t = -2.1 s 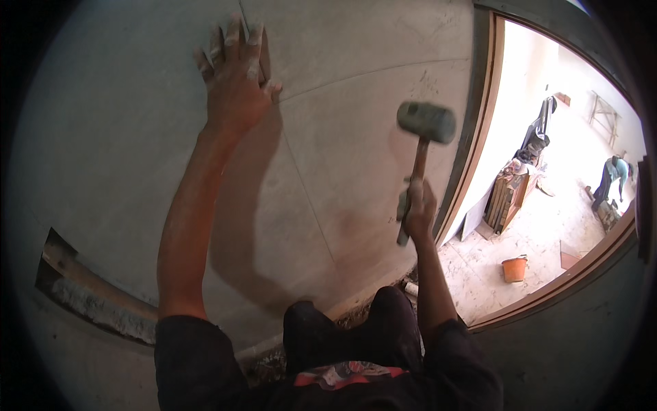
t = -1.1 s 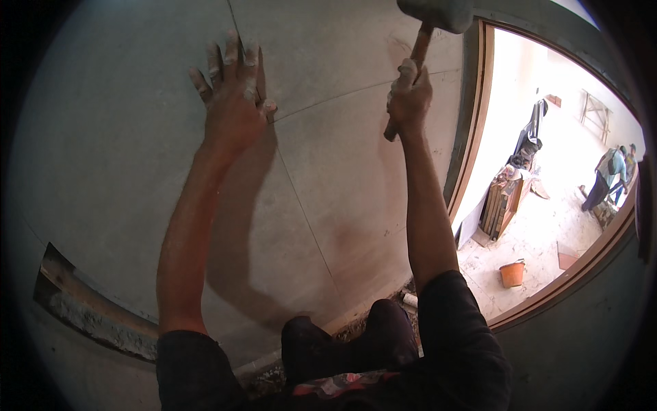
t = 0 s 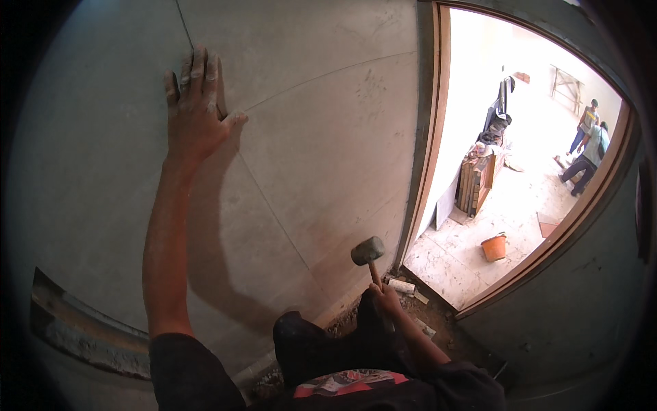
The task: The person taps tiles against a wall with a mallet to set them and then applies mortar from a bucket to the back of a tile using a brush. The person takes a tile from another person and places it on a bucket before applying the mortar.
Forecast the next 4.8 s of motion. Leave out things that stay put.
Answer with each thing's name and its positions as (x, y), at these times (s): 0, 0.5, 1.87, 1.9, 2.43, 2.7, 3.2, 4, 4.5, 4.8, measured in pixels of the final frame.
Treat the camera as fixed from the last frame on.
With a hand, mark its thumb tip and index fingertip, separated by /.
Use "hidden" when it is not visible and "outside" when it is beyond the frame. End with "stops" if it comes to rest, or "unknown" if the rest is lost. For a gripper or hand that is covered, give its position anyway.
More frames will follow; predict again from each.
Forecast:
rubber mallet with wooden handle: (372, 265) (367, 273) (384, 224) (387, 210) (380, 54) (397, 44) (329, 54) (296, 13) outside outside
left hand: (241, 112)/(217, 56) (222, 97)/(210, 65) (219, 97)/(226, 71) (218, 99)/(226, 73) (224, 88)/(229, 76) (220, 85)/(225, 76) (214, 89)/(219, 80) (217, 93)/(219, 73) (222, 95)/(216, 65) (222, 90)/(216, 66)
right hand: (372, 284)/(374, 294) (367, 291)/(372, 297) (383, 244)/(385, 251) (386, 232)/(387, 239) (383, 68)/(378, 69) (378, 63)/(368, 64) (326, 75)/(324, 91) (291, 38)/(302, 50) (290, 3)/(305, 3) outside

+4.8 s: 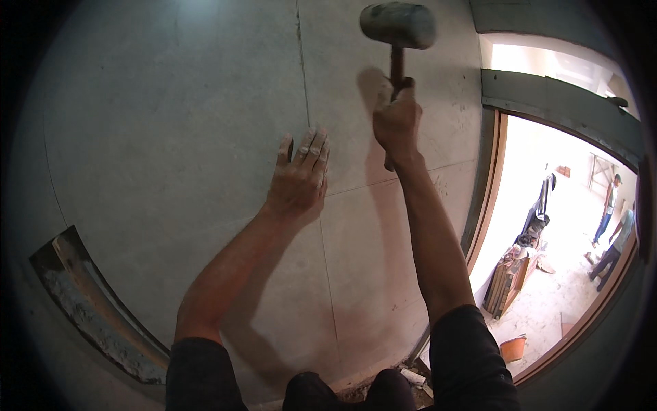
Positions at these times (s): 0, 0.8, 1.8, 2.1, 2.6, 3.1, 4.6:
rubber mallet with wooden handle: (397, 57) (372, 26) (383, 73) (384, 96) (382, 112) (396, 128) (388, 169)
left hand: (324, 167)/(324, 143) (337, 124)/(334, 96) (330, 172)/(329, 130) (329, 178)/(330, 133) (323, 180)/(325, 130) (322, 193)/(325, 129) (328, 185)/(328, 130)
right hand: (383, 82)/(393, 84) (364, 42)/(374, 44) (379, 85)/(388, 92) (375, 113)/(385, 115) (376, 131)/(383, 134) (390, 147)/(396, 151) (381, 187)/(385, 196)

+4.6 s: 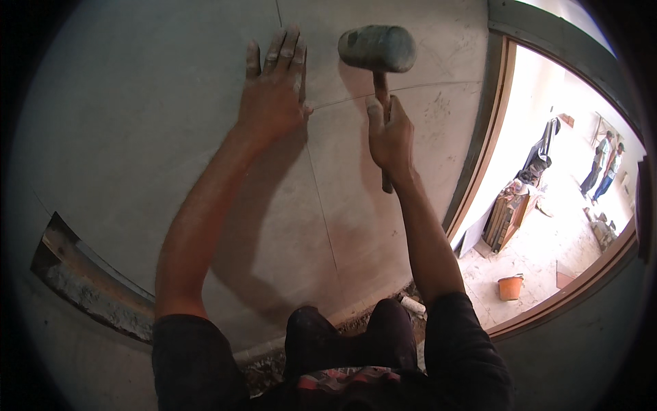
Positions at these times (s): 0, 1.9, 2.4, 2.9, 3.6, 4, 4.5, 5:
rubber mallet with wooden handle: (380, 80) hidden hidden hidden (276, 347) (264, 352) (279, 387) outside
light wooden stick handle: hidden hidden hidden hidden hidden (255, 392) (234, 405) outside
right hand: (372, 100)/(377, 111) (330, 342)/(319, 336) (330, 383)/(322, 383) (331, 379)/(324, 380) (295, 339)/(286, 335) (282, 344)/(275, 340) (296, 375)/(286, 375) (298, 397)/(290, 393)

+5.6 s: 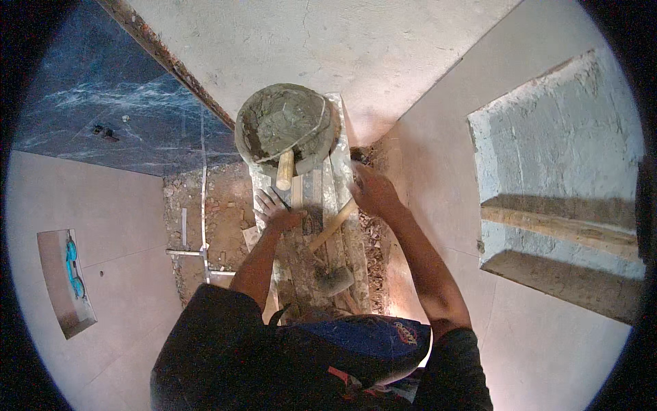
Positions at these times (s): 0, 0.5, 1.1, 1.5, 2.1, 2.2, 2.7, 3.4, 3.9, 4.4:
right hand: (352, 186)/(350, 162) (332, 150)/(330, 140) (318, 169)/(315, 157) (361, 192)/(362, 175) unknown

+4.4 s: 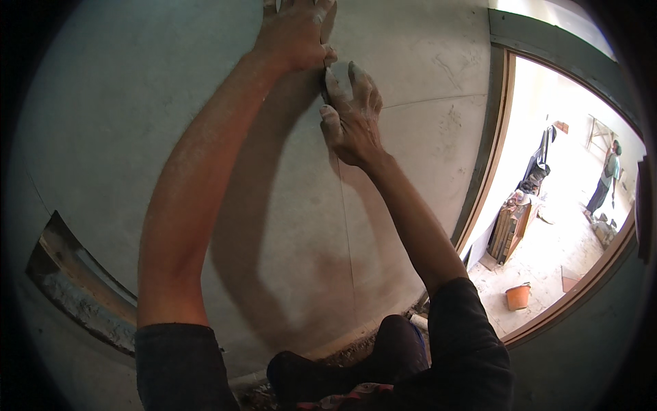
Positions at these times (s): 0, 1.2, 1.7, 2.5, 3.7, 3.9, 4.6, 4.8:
left hand: (328, 52)/outside (325, 50)/outside (323, 50)/outside (323, 50)/outside (329, 39)/outside stops
right hand: (325, 114)/(328, 76) (353, 117)/(359, 110) (324, 149)/(332, 126) (335, 146)/(350, 116) (340, 96)/(336, 69) (337, 86)/(328, 59) (341, 103)/(329, 81) (342, 128)/(332, 104)

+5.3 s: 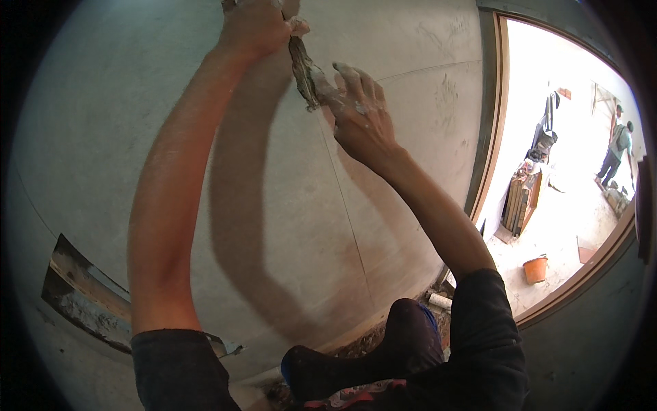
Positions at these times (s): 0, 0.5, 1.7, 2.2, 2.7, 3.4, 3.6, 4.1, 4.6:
left hand: (298, 24)/outside (299, 25)/outside (299, 37)/outside (303, 45)/outside unknown
right hand: (335, 105)/(316, 74) (337, 111)/(323, 82) (407, 224)/(409, 202) (426, 351)/(433, 348) (431, 356)/(442, 346) (431, 366)/(443, 353) (438, 366)/(461, 353) (454, 358)/(478, 363) (462, 365)/(466, 370)

